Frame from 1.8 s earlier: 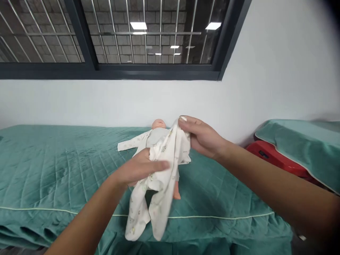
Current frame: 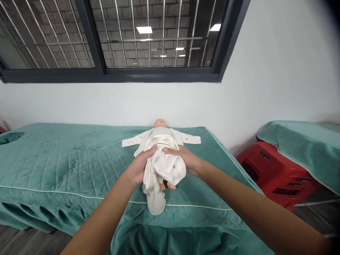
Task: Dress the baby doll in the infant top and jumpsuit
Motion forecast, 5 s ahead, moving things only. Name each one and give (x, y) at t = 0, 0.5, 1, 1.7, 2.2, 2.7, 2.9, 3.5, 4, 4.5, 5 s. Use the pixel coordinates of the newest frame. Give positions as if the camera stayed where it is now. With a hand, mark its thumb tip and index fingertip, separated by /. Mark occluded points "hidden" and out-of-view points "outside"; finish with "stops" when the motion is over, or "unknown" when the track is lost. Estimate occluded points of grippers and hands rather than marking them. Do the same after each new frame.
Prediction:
white printed baby pants: (161, 169) (160, 181) (167, 191) (165, 189) (169, 183) (167, 176) (166, 173) (164, 166) (160, 166) (158, 164) (156, 169)
baby doll: (160, 135) (160, 135) (160, 135) (160, 135) (160, 135) (161, 140) stops
left hand: (159, 146)/(171, 153) (169, 165)/(169, 167) (172, 178)/(171, 176) (177, 176)/(179, 175) (172, 177)/(179, 167) (171, 165)/(172, 162) (169, 160)/(168, 160) (164, 151)/(164, 150) (158, 155)/(158, 152) (156, 152)/(159, 151) (156, 153)/(155, 153)
right hand: (164, 150)/(160, 151) (167, 166)/(162, 166) unknown

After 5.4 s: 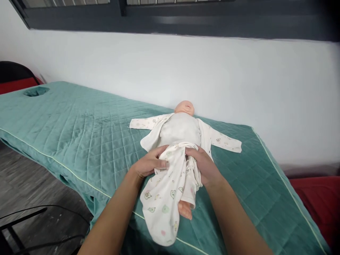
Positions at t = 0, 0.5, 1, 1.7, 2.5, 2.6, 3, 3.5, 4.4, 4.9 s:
white printed baby pants: (169, 186) (169, 186) (165, 180) (170, 181) (167, 183) (168, 185) (168, 199) (162, 202) (167, 190) (169, 181)
left hand: (169, 162)/(176, 150) (171, 172)/(178, 160) unknown
right hand: (183, 148)/(180, 149) (179, 147)/(174, 146) (171, 172)/(165, 164) (176, 155)/(172, 150) (167, 169)/(163, 161) (167, 173)/(163, 164) (166, 185)/(168, 181) (162, 193)/(171, 186) (167, 185)/(170, 182) (169, 172)/(168, 169)

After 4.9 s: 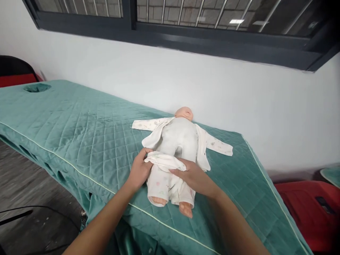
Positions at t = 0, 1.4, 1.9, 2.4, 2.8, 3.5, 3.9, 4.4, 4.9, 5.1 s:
white printed baby pants: (168, 178) (172, 172) (173, 181) (174, 177) (171, 171) (172, 174) stops
left hand: (154, 160)/(155, 156) (155, 148)/(159, 147) (172, 165)/(174, 163) (170, 148)/(171, 148) (165, 136)/(166, 135) (155, 141)/(152, 134) (152, 137)/(149, 137) (138, 128)/(136, 129) (136, 132)/(135, 128) (143, 130)/(143, 124)
right hand: (171, 167)/(169, 166) (192, 149)/(191, 151) (183, 166)/(180, 160) (191, 159)/(191, 160) (194, 156)/(200, 163) (202, 150)/(203, 151) (203, 153)/(206, 153) (214, 150)/(214, 152) (226, 157)/(227, 156) (223, 154)/(224, 149)

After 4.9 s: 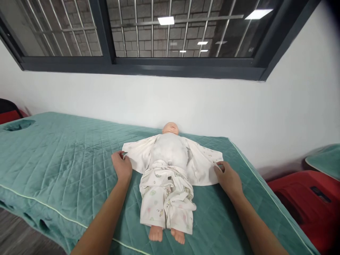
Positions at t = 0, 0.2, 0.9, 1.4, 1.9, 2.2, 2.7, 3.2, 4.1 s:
white long-sleeved infant top: (141, 152) (144, 151) (144, 149) (145, 154) (145, 158) (142, 148) stops
left hand: (125, 156)/(124, 152) (132, 153)/(131, 147) (145, 136)/(145, 137) (150, 140)/(152, 136) (147, 147)/(155, 138) (147, 155)/(155, 142) (150, 172)/(152, 171) (150, 176)/(148, 179) (160, 167)/(163, 161)
right hand: (215, 166)/(217, 164) (211, 163)/(212, 158) (191, 143)/(186, 139) (189, 144)/(186, 137) (189, 147)/(186, 140) (185, 150)/(184, 146) (187, 165)/(186, 158) (193, 191)/(185, 187) (176, 169)/(177, 167)

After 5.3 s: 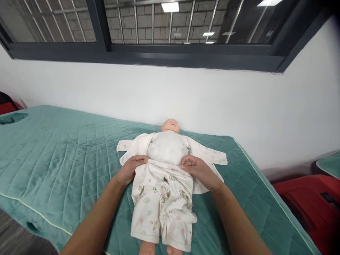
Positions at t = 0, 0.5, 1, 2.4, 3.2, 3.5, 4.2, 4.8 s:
white printed baby pants: (163, 200) (164, 201) (163, 201) (166, 196) (166, 195) (166, 195) (166, 198) (166, 191)
left hand: (149, 160)/(148, 164) (151, 162)/(151, 166) (149, 174)/(148, 167) (153, 172)/(158, 162) (153, 163)/(155, 160) (155, 165)/(156, 160) (150, 159)/(152, 155) (155, 145)/(153, 150)
right hand: (181, 165)/(183, 165) (185, 163)/(187, 165) (188, 172)/(188, 167) (185, 171)/(187, 169) (186, 168)/(188, 162) (184, 167)/(186, 160) (188, 163)/(187, 161) (180, 154)/(185, 158)

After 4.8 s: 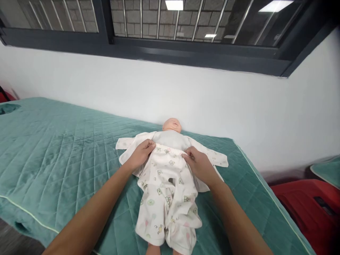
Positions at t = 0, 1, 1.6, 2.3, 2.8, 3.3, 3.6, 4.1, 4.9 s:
left hand: (157, 144)/(155, 149) (152, 162)/(153, 158) (152, 155)/(153, 153) (151, 156)/(153, 155) (155, 156)/(158, 153) (160, 155)/(163, 152) (158, 152)/(160, 154) (164, 148)/(163, 148) (162, 139)/(158, 143)
right hand: (183, 155)/(187, 159) (189, 161)/(188, 161) (189, 163)/(192, 163) (191, 161)/(190, 160) (187, 159)/(183, 156) (187, 155)/(184, 154) (188, 155)/(187, 154) (183, 151)/(182, 149) (183, 140)/(184, 142)

